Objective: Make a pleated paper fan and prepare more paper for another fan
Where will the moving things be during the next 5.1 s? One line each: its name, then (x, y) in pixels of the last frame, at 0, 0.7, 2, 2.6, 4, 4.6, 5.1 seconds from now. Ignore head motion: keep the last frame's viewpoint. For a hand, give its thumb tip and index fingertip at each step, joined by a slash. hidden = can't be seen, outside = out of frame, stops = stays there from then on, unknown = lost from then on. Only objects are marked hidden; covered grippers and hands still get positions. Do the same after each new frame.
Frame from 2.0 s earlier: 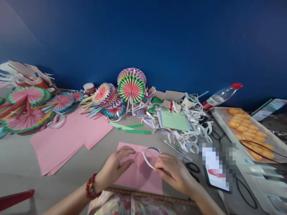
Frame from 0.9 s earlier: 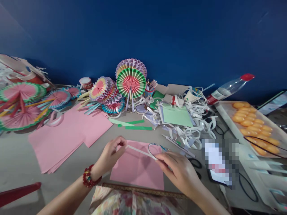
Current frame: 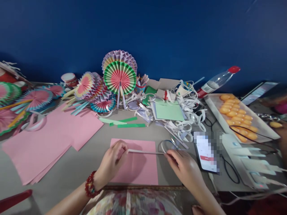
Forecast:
thin roll of double-sided tape: (170, 148) (164, 145) (160, 138) stops
left hand: (125, 150)/(126, 153) (110, 143)/(111, 145) (109, 140)/(110, 141) (109, 140)/(111, 141) (109, 141)/(110, 140) (126, 154)/(134, 148) (130, 157)/(136, 148)
right hand: (169, 155)/(168, 156) (162, 150)/(158, 152) (158, 143)/(152, 143) (157, 143)/(152, 144) (157, 145)/(152, 146) (156, 146)/(153, 146) (160, 145)/(153, 144)

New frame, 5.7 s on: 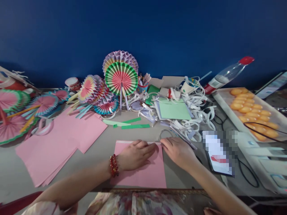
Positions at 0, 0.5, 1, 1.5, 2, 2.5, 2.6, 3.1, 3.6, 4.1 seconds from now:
thin roll of double-sided tape: (167, 138) (168, 139) (168, 138) (170, 140) (180, 144) (168, 147) (167, 148) (161, 158) (178, 164) (186, 172)
left hand: (149, 164)/(155, 149) (153, 165)/(155, 152) (154, 165)/(154, 152) (157, 171)/(156, 152) (157, 170)/(157, 152) (161, 151)/(159, 151) (161, 153)/(158, 153) (149, 156)/(146, 160) (118, 162)/(117, 168) (114, 177)/(114, 180)
right hand: (165, 144)/(163, 145) (167, 143)/(166, 147) (167, 145)/(168, 150) (167, 146)/(168, 151) (178, 150)/(176, 153) (170, 156)/(168, 160) (169, 157)/(166, 161) (169, 170)/(171, 175) (183, 172)/(181, 176) (182, 180)/(180, 186)

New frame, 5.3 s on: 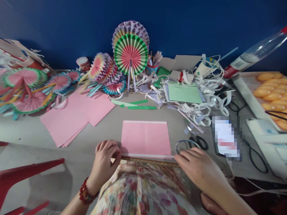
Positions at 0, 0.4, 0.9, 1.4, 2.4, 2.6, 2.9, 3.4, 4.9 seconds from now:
pink paper sheet: (145, 139) (145, 139) (145, 139) (145, 139) (145, 135) (141, 121) (139, 114) stops
thin roll of double-sided tape: (187, 150) (186, 149) (186, 149) (185, 149) (183, 145) (177, 132) (175, 124) stops
left hand: (118, 152)/(120, 155) (118, 153)/(120, 155) (119, 153)/(120, 154) (119, 153)/(119, 154) (131, 151)/(136, 137) (127, 134)/(134, 125) (124, 128)/(132, 120) (124, 128)/(132, 120) (145, 141)/(155, 129)
right hand: (183, 158)/(178, 162) (182, 158)/(179, 163) (181, 157)/(179, 162) (178, 157)/(177, 161) (177, 153)/(172, 154) (172, 138)/(168, 140) (169, 130)/(168, 133) (167, 129)/(167, 132) (169, 129)/(168, 131)

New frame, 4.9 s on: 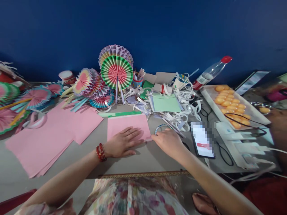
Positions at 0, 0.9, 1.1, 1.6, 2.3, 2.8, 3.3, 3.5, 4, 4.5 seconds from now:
pink paper sheet: (128, 127) (128, 127) (128, 127) (128, 127) (128, 127) (128, 127) (129, 136) (125, 135) (129, 135) (129, 140)
thin roll of double-sided tape: (163, 132) (163, 132) (162, 133) (162, 133) (164, 136) (169, 134) (163, 125) stops
left hand: (136, 154)/(144, 140) (138, 162)/(145, 140) (142, 162)/(148, 141) (146, 159)/(149, 141) (146, 160)/(152, 139) (144, 163)/(153, 142) (126, 145)/(132, 131) (119, 142)/(125, 130) (123, 156)/(134, 144) (114, 177)/(120, 154)
right hand: (157, 138)/(156, 140) (157, 139)/(155, 140) (157, 139)/(154, 140) (157, 139)/(155, 140) (160, 140)/(159, 144) (169, 135)/(169, 124) (159, 134)/(153, 130) (152, 145)/(145, 137) (152, 151)/(149, 144) (154, 155)/(148, 149)

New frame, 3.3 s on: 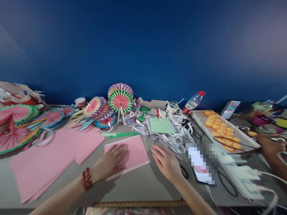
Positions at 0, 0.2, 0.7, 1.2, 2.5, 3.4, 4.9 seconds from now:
pink paper sheet: (127, 154) (124, 153) (128, 152) (127, 157) (123, 163) stops
left hand: (124, 166)/(130, 151) (117, 163)/(124, 150) (120, 178)/(132, 164) (109, 205)/(117, 175) (110, 156)/(113, 149) (114, 149)/(116, 151) (114, 150)/(116, 153)
right hand: (155, 155)/(149, 150) (149, 166)/(143, 157) (149, 173)/(146, 166) (151, 178)/(145, 171) (119, 153)/(117, 148) (119, 147)/(118, 148) (120, 146)/(120, 149)

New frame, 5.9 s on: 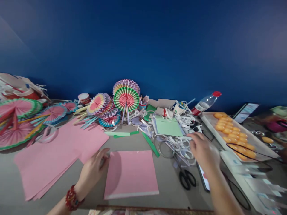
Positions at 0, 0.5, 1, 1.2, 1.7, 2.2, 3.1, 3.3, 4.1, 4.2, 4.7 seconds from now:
green paper strip: (151, 145) (149, 148) (149, 141) (156, 148) (145, 160) (131, 158) (124, 155) (124, 153) (125, 148) stops
left hand: (108, 157)/(110, 151) (111, 157)/(115, 157) (114, 156)/(118, 156) (114, 156)/(117, 157) (126, 151)/(128, 149) (123, 152)/(124, 151) (109, 154)/(110, 155) (110, 154)/(111, 154) (111, 153)/(112, 152) stops
right hand: (193, 140)/(187, 137) (151, 142)/(152, 143) (157, 142)/(155, 145) (162, 143)/(161, 144) (146, 154)/(147, 155) (139, 159)/(137, 157) (139, 156)/(137, 156) (139, 156)/(137, 156) (139, 153)/(138, 153) stops

